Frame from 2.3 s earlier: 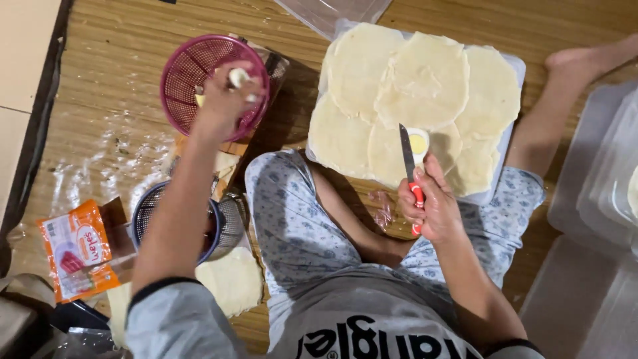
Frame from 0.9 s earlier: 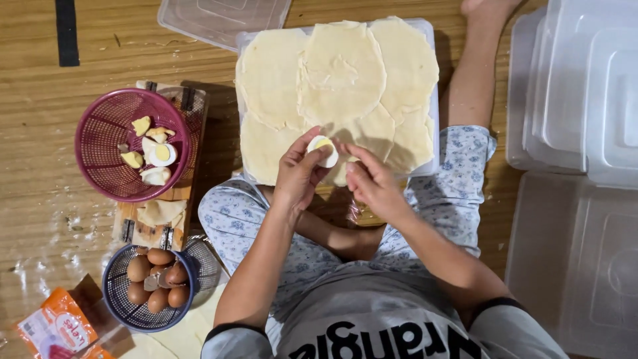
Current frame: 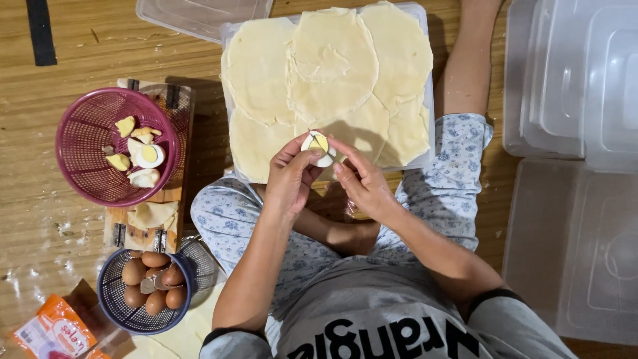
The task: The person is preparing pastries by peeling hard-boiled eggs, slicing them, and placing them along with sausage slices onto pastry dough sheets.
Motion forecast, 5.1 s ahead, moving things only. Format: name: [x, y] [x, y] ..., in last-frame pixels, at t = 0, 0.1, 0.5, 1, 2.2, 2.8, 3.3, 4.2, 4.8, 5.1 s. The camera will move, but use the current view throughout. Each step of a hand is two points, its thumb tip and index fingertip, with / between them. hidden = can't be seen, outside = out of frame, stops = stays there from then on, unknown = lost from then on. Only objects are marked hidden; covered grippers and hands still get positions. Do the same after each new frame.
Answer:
red-handled paring knife: [327, 153] [326, 151] [353, 108] [373, 91] [308, 157] [302, 157] [285, 148] [311, 96] [304, 136] [286, 168]
hard-boiled egg half: [318, 150] [317, 147] [272, 110] [309, 100] [298, 156] [293, 155] [271, 146] [260, 139] [253, 135] [272, 165]
left hand: [318, 155]/[314, 134] [317, 153]/[313, 132] [293, 104]/[287, 100] [321, 104]/[322, 94] [304, 158]/[299, 133] [296, 159]/[293, 133] [280, 153]/[272, 125] [259, 104]/[262, 101] [260, 146]/[259, 120] [274, 172]/[271, 141]
right hand: [337, 163]/[329, 140] [337, 159]/[328, 135] [350, 112]/[337, 85] [356, 102]/[333, 90] [319, 170]/[306, 145] [314, 171]/[304, 145] [298, 159]/[281, 135] [297, 106]/[273, 91] [309, 144]/[297, 121] [295, 181]/[284, 158]

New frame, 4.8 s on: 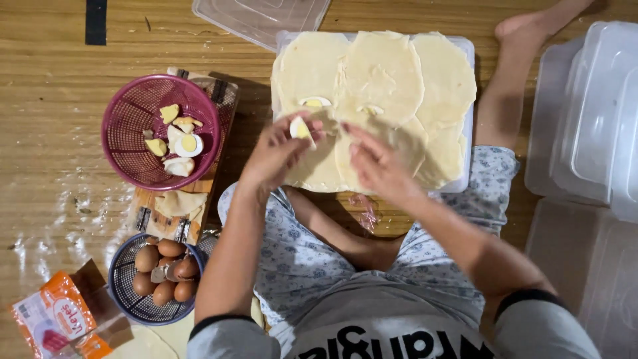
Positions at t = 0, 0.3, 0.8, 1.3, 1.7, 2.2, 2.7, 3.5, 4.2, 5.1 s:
red-handled paring knife: [351, 138] [328, 166] [322, 170] [322, 170] [347, 150] [357, 152] [375, 152] [358, 176] [373, 180] [418, 162]
hard-boiled egg half: [302, 130] [314, 162] [312, 165] [309, 166] [267, 152] [280, 147] [294, 141] [347, 167] [364, 171] [358, 157]
left hand: [308, 141]/[309, 116] [316, 168]/[316, 139] [316, 171]/[316, 143] [312, 170]/[311, 142] [290, 146]/[285, 138] [307, 150]/[312, 141] [312, 146]/[298, 121] [349, 165]/[348, 141] [368, 171]/[367, 146] [370, 158]/[376, 153]
right hand: [355, 146]/[347, 123] [335, 180]/[326, 156] [331, 185]/[320, 161] [332, 181]/[319, 156] [341, 152]/[323, 122] [341, 156]/[324, 139] [373, 160]/[366, 134] [363, 186]/[355, 160] [378, 188]/[372, 163] [402, 165]/[385, 148]

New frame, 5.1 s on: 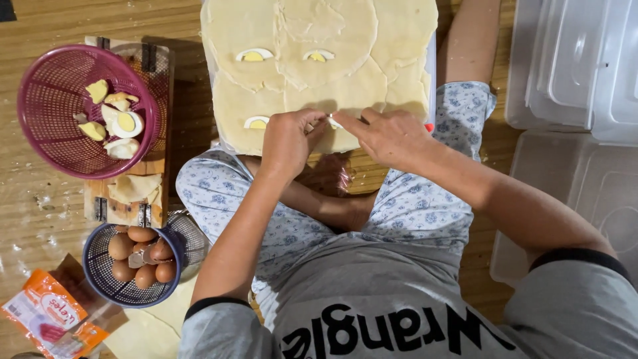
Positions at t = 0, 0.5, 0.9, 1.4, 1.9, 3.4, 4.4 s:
red-handled paring knife: [377, 122] [384, 115] [348, 143] [339, 148] [341, 147] [443, 50] [487, 86]
hard-boiled egg half: [303, 127] [300, 119] [329, 131] [328, 141] [334, 141] hidden hidden
left hand: [323, 125]/[329, 118] [324, 117]/[313, 96] [320, 128]/[326, 105] [322, 138]/[329, 112] [328, 137]/[336, 112] [384, 60]/[387, 59] [408, 123]/[419, 110]
right hand: [359, 128]/[338, 110] [385, 121]/[371, 93] [357, 152]/[346, 124] [344, 159]/[333, 133] [351, 159]/[339, 131] [434, 58]/[407, 41] [481, 90]/[486, 53]

